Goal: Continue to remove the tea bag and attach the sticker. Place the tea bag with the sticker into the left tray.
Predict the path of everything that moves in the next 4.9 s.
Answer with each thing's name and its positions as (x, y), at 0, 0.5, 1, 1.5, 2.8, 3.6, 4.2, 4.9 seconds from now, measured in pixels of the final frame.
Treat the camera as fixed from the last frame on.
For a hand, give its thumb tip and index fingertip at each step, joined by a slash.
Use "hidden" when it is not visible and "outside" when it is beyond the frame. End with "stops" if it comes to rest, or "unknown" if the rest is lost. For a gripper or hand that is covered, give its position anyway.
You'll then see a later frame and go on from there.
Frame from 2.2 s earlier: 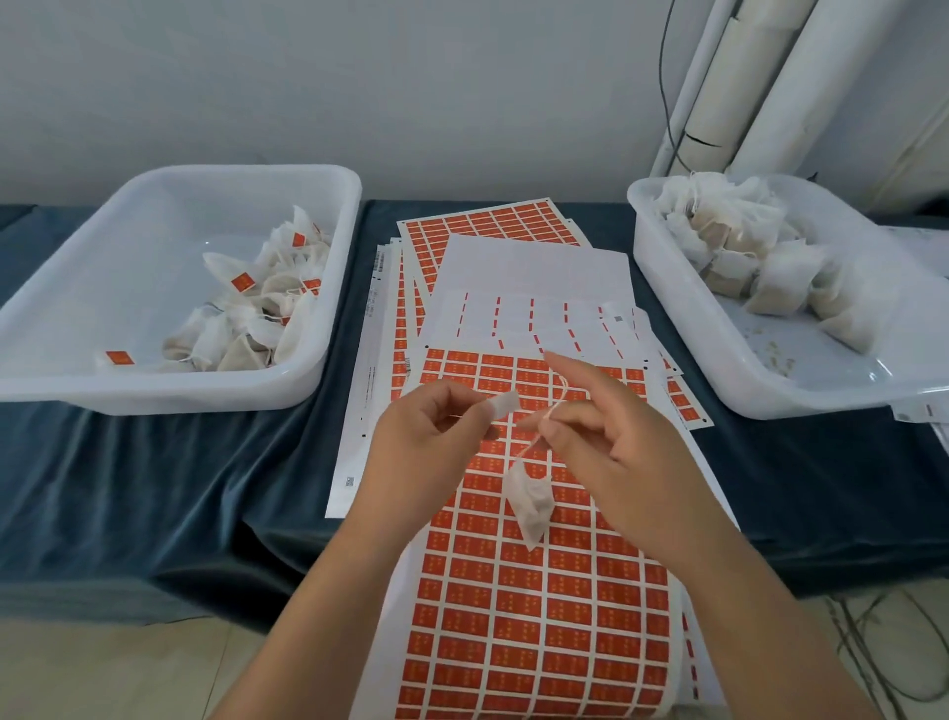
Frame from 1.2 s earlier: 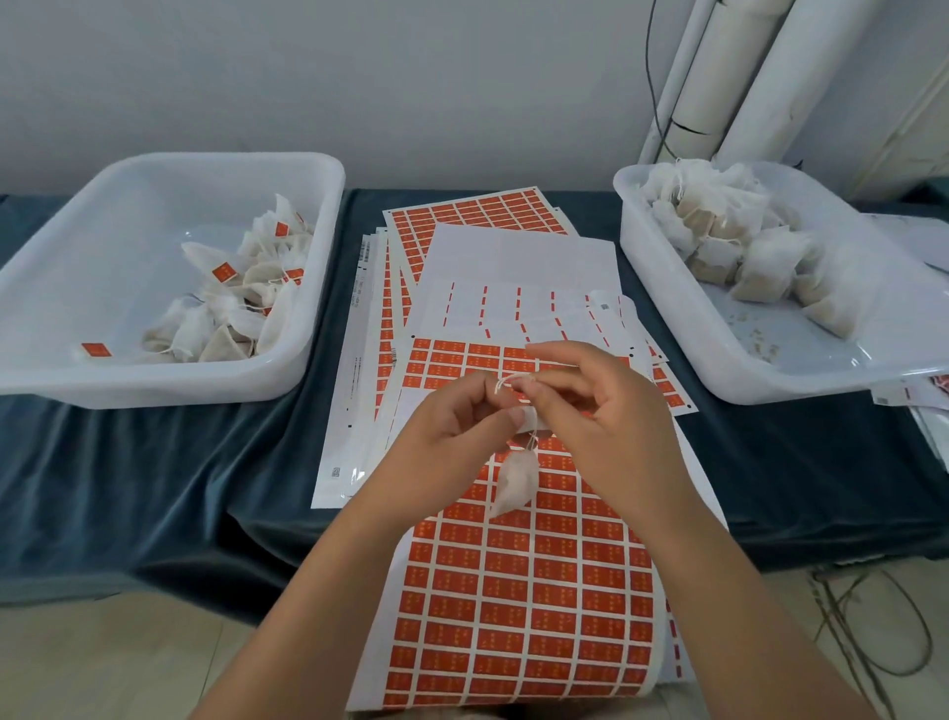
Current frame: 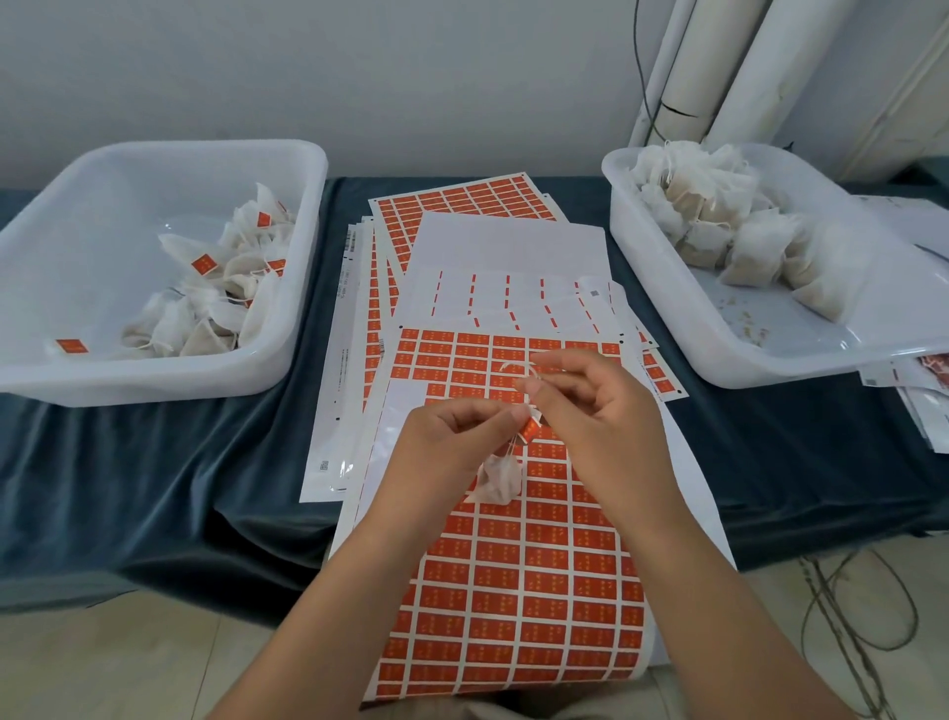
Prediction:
white tea bag: (498, 478) (498, 475) (502, 471) (508, 474) (480, 514) (231, 268) hidden hidden
red sticker: (529, 414) (522, 416) (518, 404) (522, 403) (526, 412) (249, 221) (219, 248) (219, 248)
left hand: (521, 395)/(533, 406) (507, 386)/(522, 402) (508, 387)/(531, 391) (508, 391)/(524, 403) (520, 406)/(526, 424) (245, 228)/(258, 263) (510, 372)/(502, 408) (502, 378)/(493, 414)
right hand: (528, 377)/(535, 355) (548, 354)/(543, 342) (519, 398)/(516, 403) (523, 402)/(512, 423) (555, 346)/(522, 351) (546, 406)/(526, 408) (511, 376)/(501, 411) (706, 199)/(716, 218)

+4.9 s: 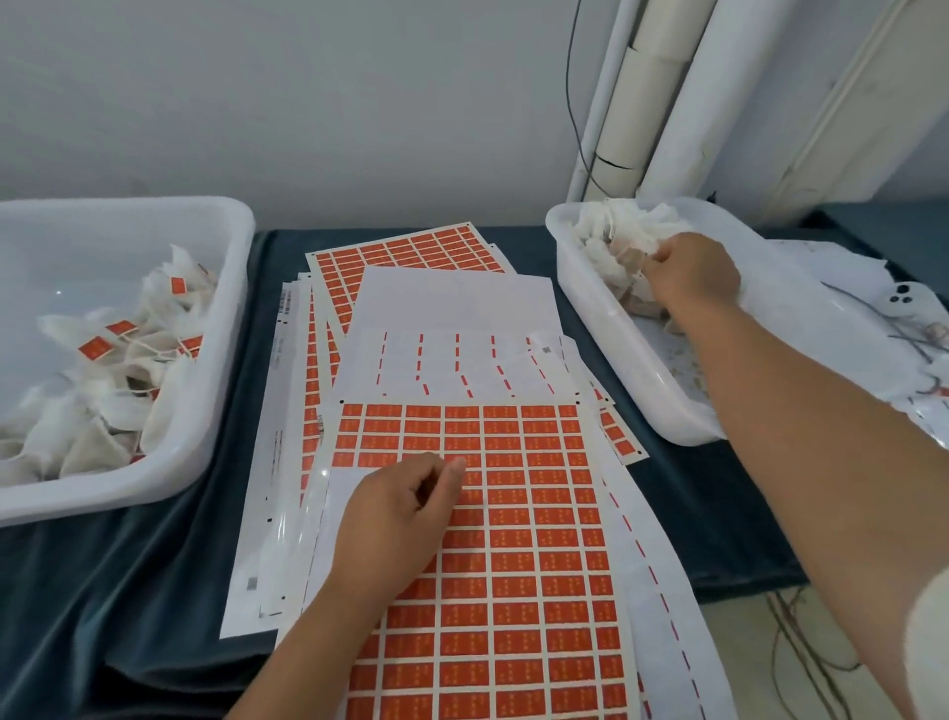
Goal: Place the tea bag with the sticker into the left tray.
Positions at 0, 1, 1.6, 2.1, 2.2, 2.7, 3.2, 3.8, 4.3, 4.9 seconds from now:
white tea bag: (641, 264) (532, 459) (440, 544) (452, 566) (469, 575) (463, 585) (472, 581) hidden hidden hidden
sheet of red stickers: (467, 601) (467, 601) (467, 601) (467, 601) (467, 601) (467, 601) (467, 601) (473, 638) (471, 654) (467, 661)
left hand: (457, 466)/(450, 500) (473, 451)/(466, 448) (447, 475)/(472, 480) (450, 475)/(466, 542) (469, 486)/(476, 549) (472, 506)/(493, 555) (310, 438)/(327, 446) (344, 449)/(345, 458) (372, 482)/(372, 506) (366, 477)/(371, 501)
right hand: (649, 255)/(660, 273) (542, 436)/(538, 459) (516, 469)/(493, 502) (543, 457)/(553, 515) (539, 450)/(547, 506) (550, 411)/(542, 462) (468, 431)/(484, 501) (389, 457)/(385, 443) (370, 472)/(370, 460) (402, 457)/(401, 470)

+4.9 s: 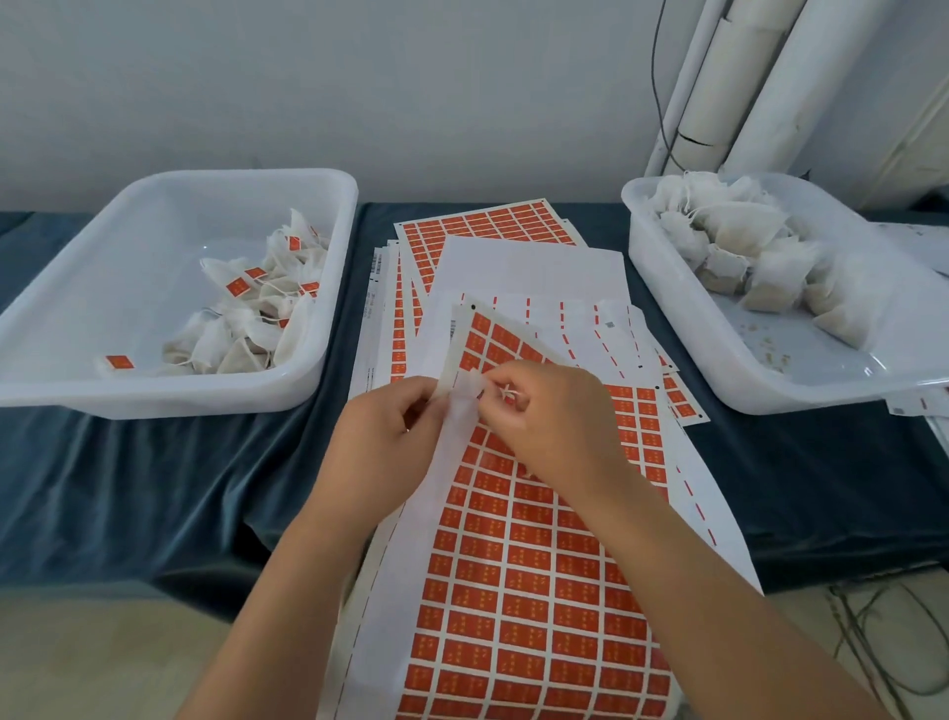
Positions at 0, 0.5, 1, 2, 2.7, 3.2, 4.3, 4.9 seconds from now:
white tea bag: hidden (537, 454) (543, 458) (542, 475) (537, 494) (522, 500) (510, 514) (515, 499)
red sticker: (470, 384) (521, 368) (490, 368) (564, 406) (564, 420) (552, 413) (552, 428) (527, 417)
left hand: (451, 394)/(453, 416) (460, 362)/(471, 373) (478, 361)/(493, 364) (553, 395)/(566, 428) (556, 408)/(548, 439) (527, 396)/(550, 434) (552, 418)/(547, 442) (514, 399)/(535, 408)
right hand: (482, 380)/(479, 394) (541, 368)/(544, 394) (549, 395)/(518, 385) (564, 362)/(554, 347) (552, 371)/(541, 356) (571, 368)/(561, 353) (552, 365)/(534, 354) (534, 400)/(518, 412)

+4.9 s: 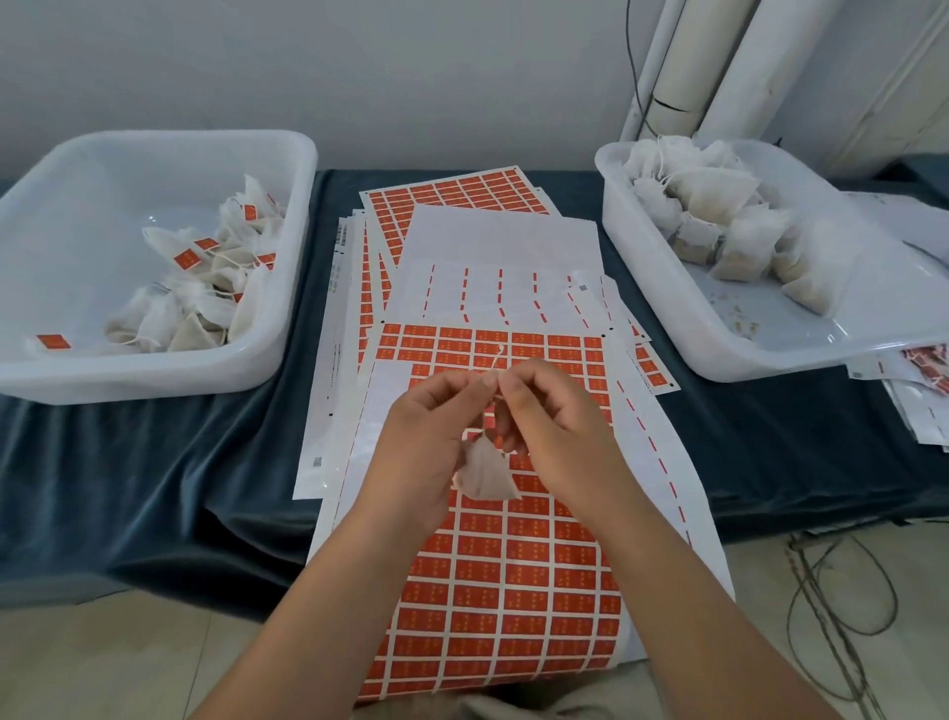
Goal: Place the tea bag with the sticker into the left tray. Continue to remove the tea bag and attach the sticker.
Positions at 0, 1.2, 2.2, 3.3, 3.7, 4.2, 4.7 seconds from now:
white tea bag: (485, 472) (496, 479) (397, 487) (171, 257) stops
red sticker: (497, 389) (503, 388) (434, 374) (193, 264) stops
white tea bag: (716, 193) (716, 193) (716, 193) (716, 193) (714, 189) (712, 184) (662, 284)
left hand: (484, 371)/(505, 379) (494, 374)/(506, 382) (414, 381)/(436, 396) (475, 304)/(460, 353) (486, 341)/(480, 384) (485, 341)/(477, 381) (526, 343)/(501, 354)
right hand: (504, 371)/(487, 384) (506, 380)/(495, 397) (517, 344)/(489, 357) (449, 414)/(449, 424) (663, 181)/(671, 173) (735, 169)/(727, 194) (675, 242)/(671, 258)

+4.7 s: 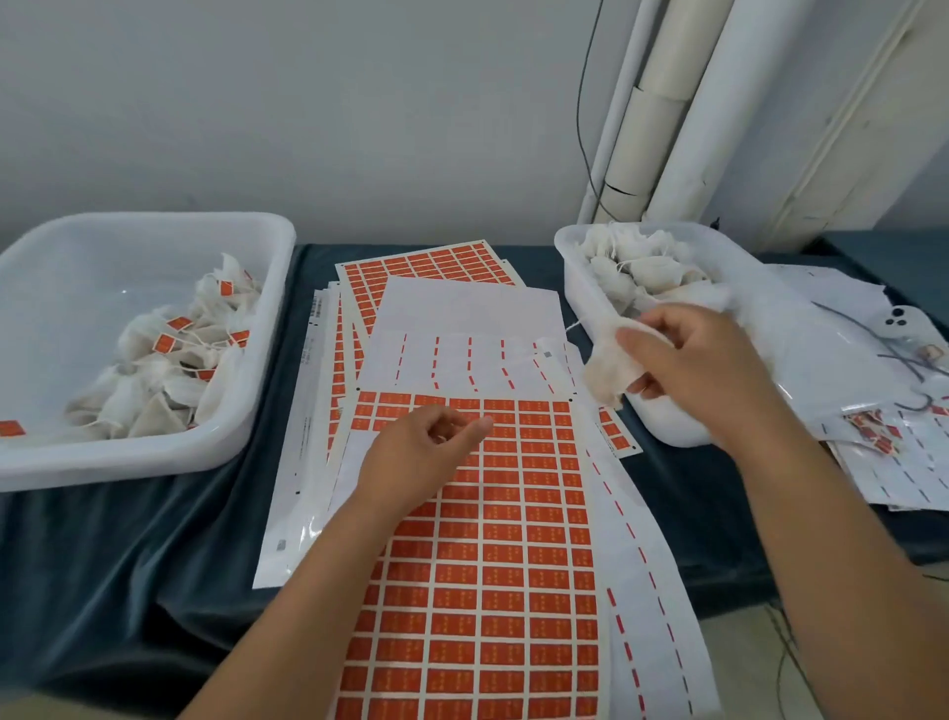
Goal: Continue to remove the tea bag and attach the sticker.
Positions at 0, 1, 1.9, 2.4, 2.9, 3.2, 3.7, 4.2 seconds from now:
white tea bag: (614, 365) (455, 496) (418, 522) (426, 539) (466, 532) (455, 536) (455, 516) (455, 494)
red sticker: hidden hidden hidden hidden hidden hidden (393, 425) (418, 412)
left hand: (493, 419)/(469, 426) (441, 438)/(472, 445) (452, 471)/(452, 489) (437, 470)/(447, 511) (326, 391)/(346, 402) (364, 409)/(356, 403) (385, 429)/(394, 443) (369, 420)/(382, 431)
right hand: (623, 327)/(620, 341) (491, 464)/(471, 450) (501, 456)/(526, 492) (507, 434)/(520, 476) (495, 426)/(491, 470) (446, 428)/(441, 453) (388, 442)/(387, 427) (431, 406)/(419, 418)

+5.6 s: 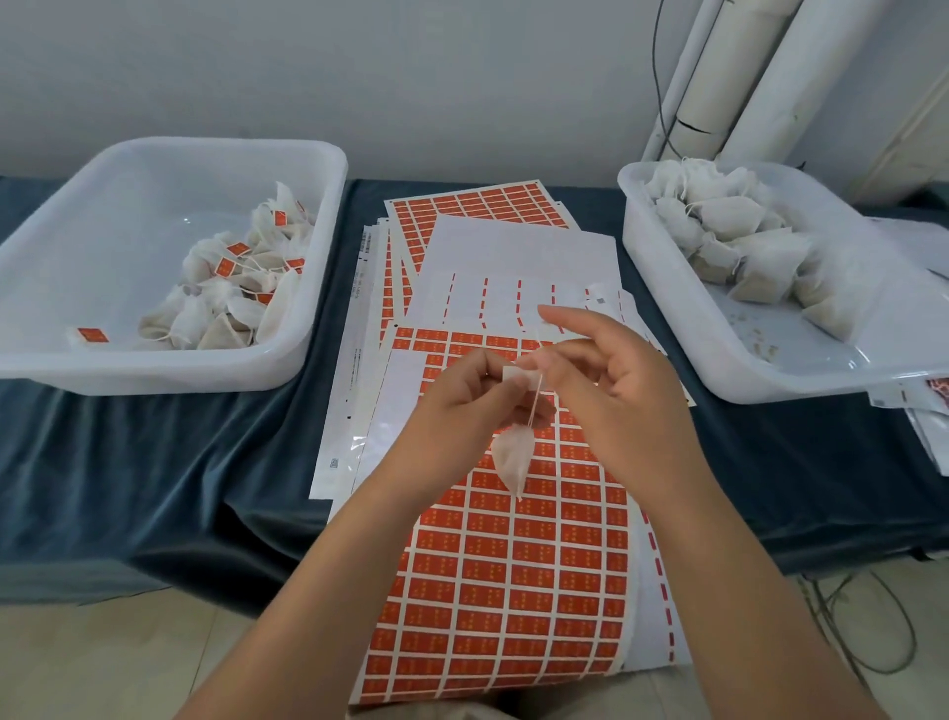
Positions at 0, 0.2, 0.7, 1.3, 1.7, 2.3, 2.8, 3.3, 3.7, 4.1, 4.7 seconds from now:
white tea bag: (513, 457) (511, 463) (506, 467) (500, 482) (490, 472) (480, 469) (480, 477) (480, 478) (482, 468) (482, 472) (491, 476)
red sticker: (523, 379) (528, 382) (530, 392) (524, 388) (514, 385) (521, 396) (527, 410) (528, 416) (500, 394) (511, 391) (513, 389)
left hand: (522, 372)/(526, 387) (520, 376)/(540, 390) (520, 382)/(540, 405) (517, 389)/(533, 414) (514, 380)/(520, 375) (508, 362)/(515, 384) (521, 385)/(530, 400) (526, 397)/(526, 411) (497, 383)/(508, 387) (499, 380)/(516, 382) (501, 373)/(515, 382)
right hand: (541, 350)/(543, 306) (541, 346)/(540, 303) (536, 347)/(534, 308) (545, 351)/(546, 321) (552, 355)/(559, 329) (548, 357)/(547, 332) (537, 358)/(534, 336) (525, 361)/(523, 336) (504, 379)/(506, 397) (517, 383)/(504, 414) (515, 382)/(501, 401)

